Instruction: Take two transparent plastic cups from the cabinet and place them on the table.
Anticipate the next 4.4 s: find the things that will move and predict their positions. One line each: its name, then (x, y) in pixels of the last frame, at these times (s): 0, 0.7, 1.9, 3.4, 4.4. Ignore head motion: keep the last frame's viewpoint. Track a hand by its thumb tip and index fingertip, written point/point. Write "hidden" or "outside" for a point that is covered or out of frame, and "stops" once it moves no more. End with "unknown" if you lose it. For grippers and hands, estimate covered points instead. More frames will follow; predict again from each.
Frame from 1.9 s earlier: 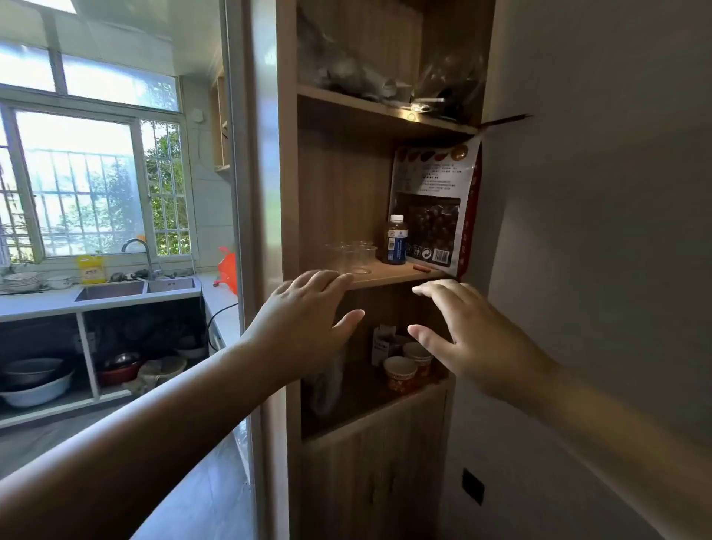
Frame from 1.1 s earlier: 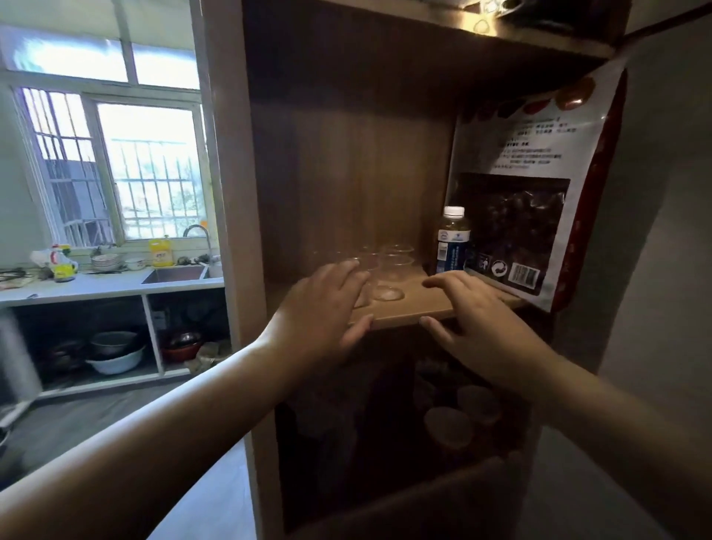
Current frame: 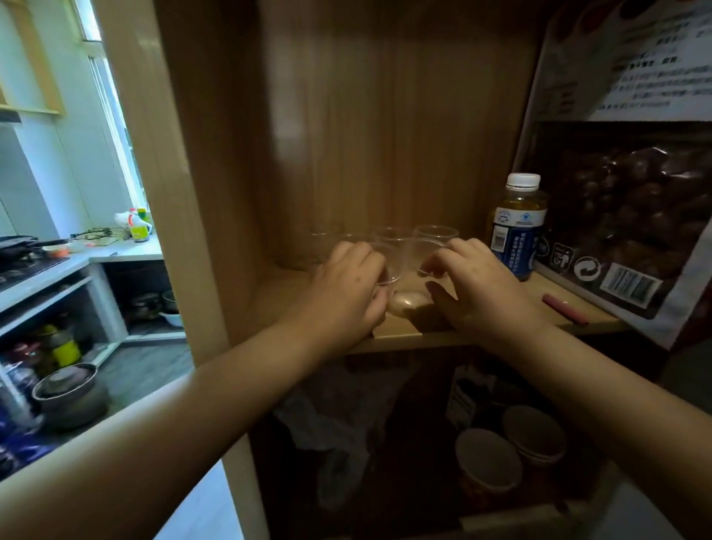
transparent plastic cup: (378, 276) (267, 378) hidden hidden hidden
transparent plastic cup: (423, 271) (339, 358) hidden hidden hidden
left hand: (389, 284)/(387, 279) (243, 403)/(239, 398) unknown
right hand: (425, 284)/(417, 267) (352, 376)/(344, 362) unknown

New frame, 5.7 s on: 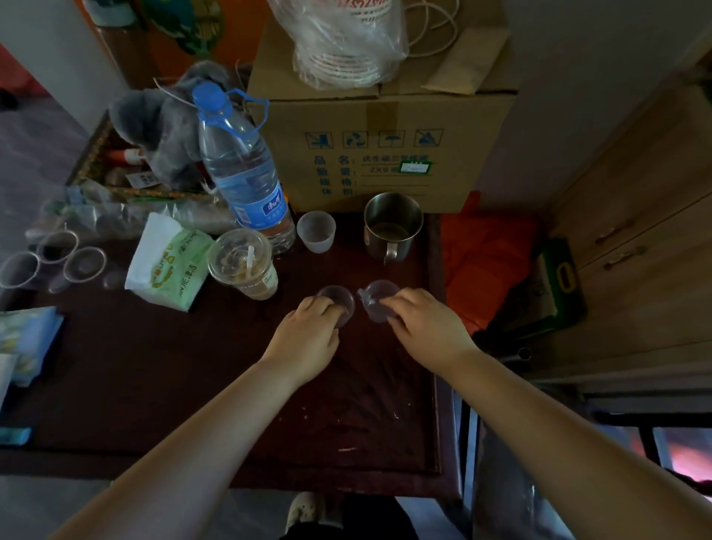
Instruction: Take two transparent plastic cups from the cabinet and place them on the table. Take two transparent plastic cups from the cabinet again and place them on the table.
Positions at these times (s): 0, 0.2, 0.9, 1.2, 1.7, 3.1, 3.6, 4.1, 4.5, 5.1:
left hand: (336, 326)/(344, 309) (338, 321)/(348, 305) outside unknown
right hand: (391, 315)/(381, 299) (397, 310)/(393, 288) unknown

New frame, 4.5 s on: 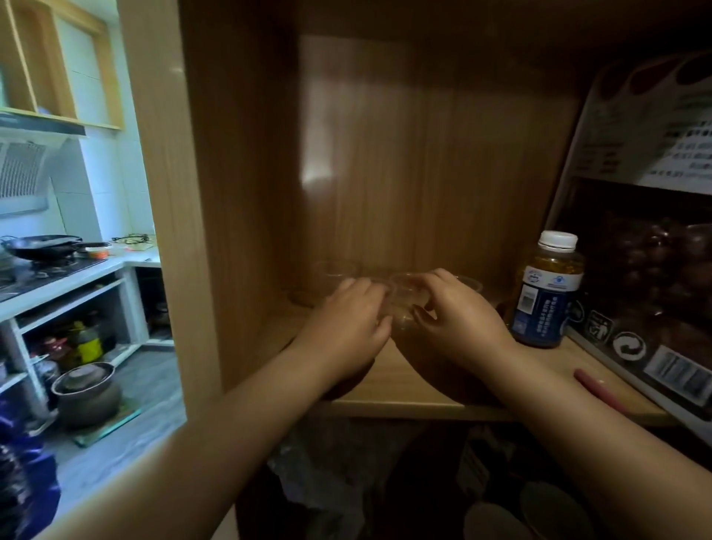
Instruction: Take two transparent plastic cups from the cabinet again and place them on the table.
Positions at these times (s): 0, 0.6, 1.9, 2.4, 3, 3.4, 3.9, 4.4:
transparent plastic cup: (372, 298) (359, 311) hidden hidden hidden hidden hidden hidden
left hand: (395, 312)/(395, 283) (376, 315)/(373, 322) unknown
right hand: (407, 307)/(402, 275) (411, 323)/(401, 304) unknown

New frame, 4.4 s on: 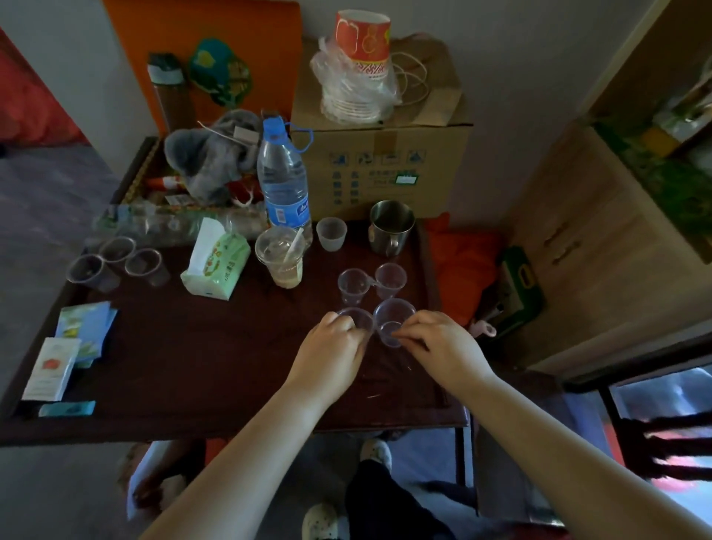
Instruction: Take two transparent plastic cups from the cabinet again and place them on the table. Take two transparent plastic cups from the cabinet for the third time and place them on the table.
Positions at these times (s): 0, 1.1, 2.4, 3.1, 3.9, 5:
transparent plastic cup: (394, 322) (383, 308) hidden hidden hidden hidden
left hand: (363, 337)/(363, 340) (357, 328)/(358, 327) (367, 301)/(372, 250) unknown
right hand: (400, 338)/(390, 330) (390, 323)/(382, 318) (418, 321)/(451, 290) unknown

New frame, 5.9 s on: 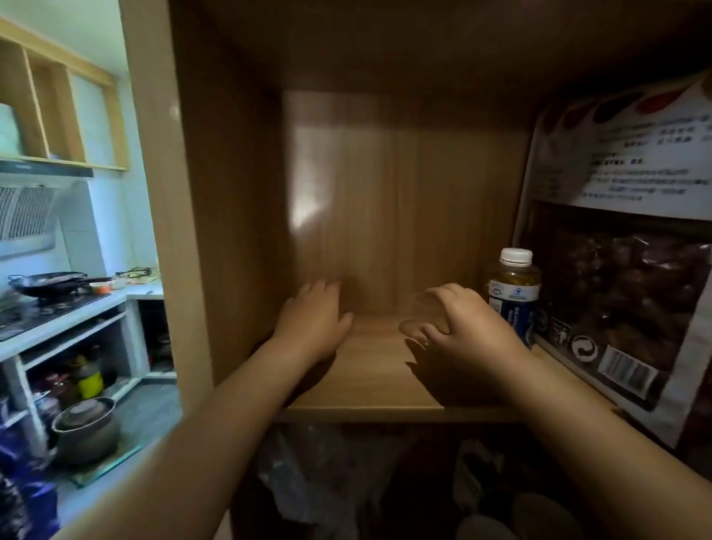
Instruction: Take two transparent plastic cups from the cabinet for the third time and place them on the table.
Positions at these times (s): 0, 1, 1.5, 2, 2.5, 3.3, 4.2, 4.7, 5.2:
transparent plastic cup: (319, 307) (341, 321) (261, 389) outside hidden hidden hidden hidden hidden
transparent plastic cup: (432, 314) (424, 318) (356, 370) outside hidden hidden hidden hidden hidden
left hand: (352, 310)/(340, 280) (355, 310)/(361, 302) (280, 386)/(277, 378) outside unknown
right hand: (416, 321)/(421, 282) (424, 320)/(415, 312) (349, 388)/(343, 380) outside unknown

